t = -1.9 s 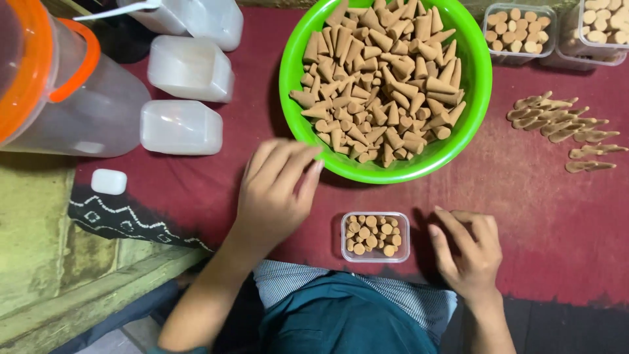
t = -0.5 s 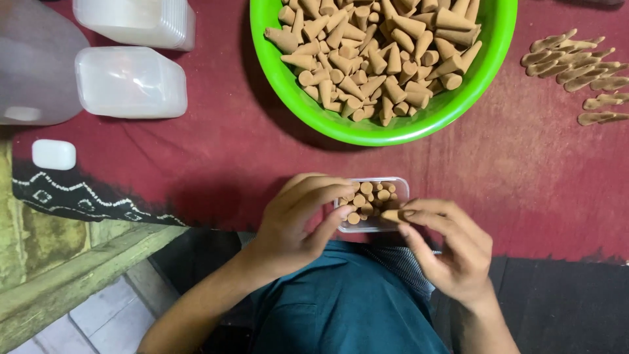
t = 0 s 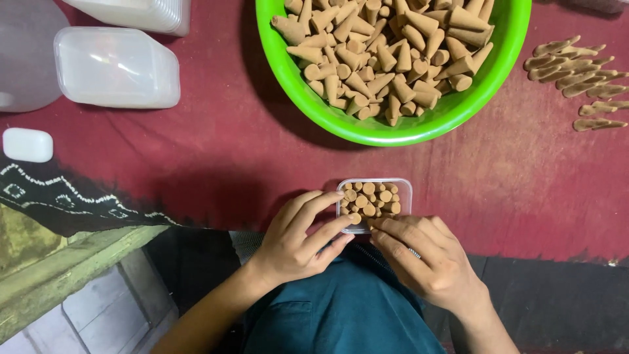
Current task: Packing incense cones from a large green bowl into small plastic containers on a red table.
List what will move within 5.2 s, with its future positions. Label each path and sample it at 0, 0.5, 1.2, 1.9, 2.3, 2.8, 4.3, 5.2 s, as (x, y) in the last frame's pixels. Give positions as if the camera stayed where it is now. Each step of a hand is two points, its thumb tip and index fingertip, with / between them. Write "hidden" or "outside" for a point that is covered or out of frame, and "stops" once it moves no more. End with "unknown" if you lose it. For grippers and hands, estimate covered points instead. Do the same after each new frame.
tan incense cone: (374, 223) (363, 216) hidden hidden hidden hidden hidden hidden
left hand: (352, 230)/(350, 217) (349, 227)/(351, 220) (347, 232)/(338, 220) (348, 234)/(338, 219) (344, 217)/(330, 191) (344, 206)/(324, 177) (372, 41)/(393, 24) (385, 11)/outside
right hand: (375, 243)/(375, 232) (373, 232)/(374, 221) (352, 221)/(344, 213) (343, 223)/(339, 210) (359, 211)/(349, 218) (453, 189)/(453, 184) (452, 185)/(455, 174) (453, 189)/(451, 177)

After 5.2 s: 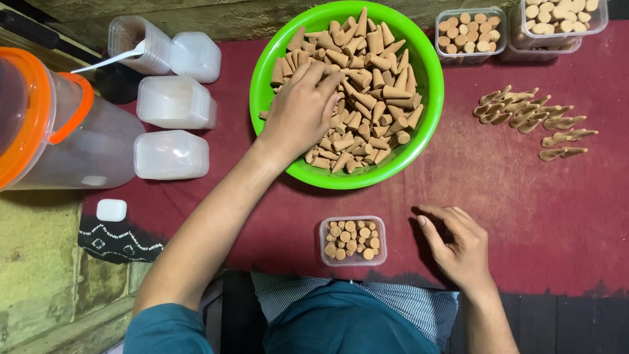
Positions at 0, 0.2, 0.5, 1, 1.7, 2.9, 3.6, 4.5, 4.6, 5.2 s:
tan incense cone: hidden hidden hidden hidden (321, 93) (355, 253) stops
left hand: (336, 95)/(341, 72) (321, 89)/(335, 74) (321, 104)/(333, 85) (316, 78)/(340, 57) (310, 102)/(310, 91) (327, 258)/(324, 246) (320, 251)/(313, 235) (293, 127)/(283, 131) (289, 127)/(286, 132) (340, 134)/(340, 112)
right hand: (419, 219)/(417, 210) (421, 219)/(419, 211) (419, 220)/(419, 210) (419, 219)/(417, 209) (420, 218)/(418, 210) (354, 265)/(351, 253) (349, 269)/(351, 254) (412, 237)/(413, 235) stops

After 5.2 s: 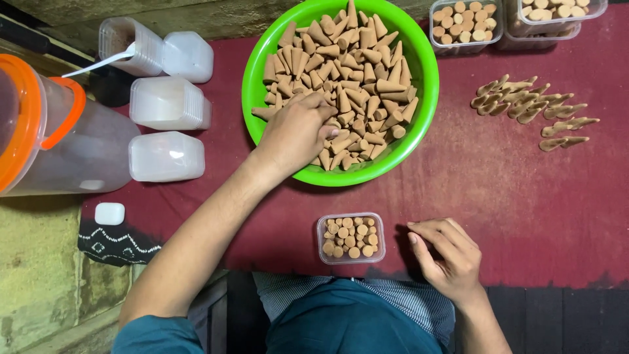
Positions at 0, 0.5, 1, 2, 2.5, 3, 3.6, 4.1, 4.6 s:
tan incense cone: hidden hidden hidden (312, 122) (311, 116) (338, 211) hidden hidden hidden
left hand: (335, 130)/(334, 108) (298, 117)/(311, 93) (320, 131)/(323, 113) (309, 126)/(322, 107) (299, 118)/(323, 106) (338, 215)/(349, 206) (349, 230)/(362, 223) (359, 225)/(366, 223) (368, 225)/(358, 225)

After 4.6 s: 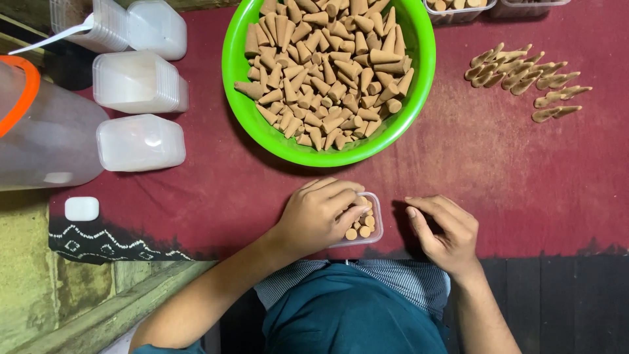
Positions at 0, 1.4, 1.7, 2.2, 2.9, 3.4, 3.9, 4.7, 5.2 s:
left hand: (368, 207)/(357, 207) (308, 80)/(320, 59) (391, 108)/(397, 97) (375, 94)/(393, 95) (380, 95)/(402, 86) (336, 213)/(343, 200) (308, 209)/(315, 208) (313, 236)/(309, 225) (330, 247)/(321, 222)
right hand: (409, 208)/(404, 201) (409, 208)/(403, 202) (411, 208)/(405, 201) (412, 209)/(410, 204) (410, 210)/(409, 204) (373, 227)/(372, 214) (334, 224)/(334, 220) (324, 234)/(326, 222) (361, 188)/(362, 168)

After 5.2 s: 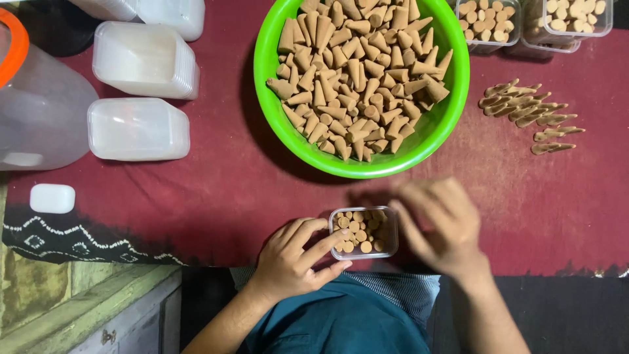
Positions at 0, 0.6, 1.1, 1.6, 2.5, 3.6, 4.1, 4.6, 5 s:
tan incense cone: hidden hidden hidden hidden hidden (363, 224) (337, 218) (404, 219) (385, 228)
left hand: (350, 260)/(344, 234) (344, 254)/(343, 232) (338, 251)/(343, 232) (338, 253)/(344, 231) stops
right hand: (392, 203)/(398, 184) (368, 108)/(399, 50) (296, 143)/(289, 76) (440, 92)/(424, 37) (378, 77)/(377, 56) (369, 232)/(368, 222) (338, 222)/(336, 225) (408, 226)/(411, 222) (389, 232)/(388, 233)

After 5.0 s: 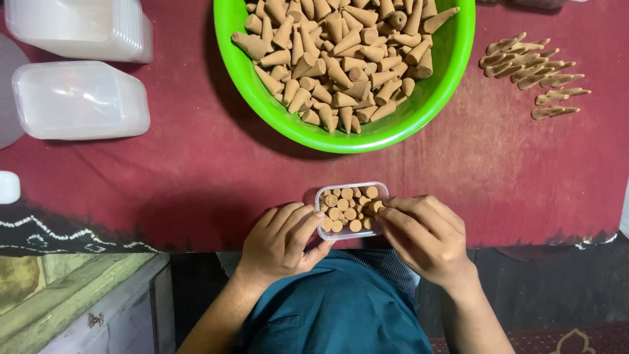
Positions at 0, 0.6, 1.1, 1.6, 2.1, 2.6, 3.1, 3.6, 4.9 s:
tan incense cone: (375, 207) (374, 210) (371, 214) (359, 201) (334, 197) (331, 198) (328, 198) stops
left hand: (330, 236)/(323, 214) (332, 235)/(328, 212) (333, 237)/(333, 212) (332, 238)/(332, 210) (330, 236)/(331, 208) (331, 236)/(325, 207) (331, 235)/(320, 208) (336, 236)/(326, 202) (338, 233)/(322, 200)
right hand: (380, 212)/(379, 214) (379, 215)/(380, 218) (372, 220)/(373, 213) (355, 204)/(357, 197) (339, 200)/(337, 198) (327, 200)/(318, 201) (319, 198)/(312, 190) (371, 204)/(357, 194) (401, 44)/(369, 26)

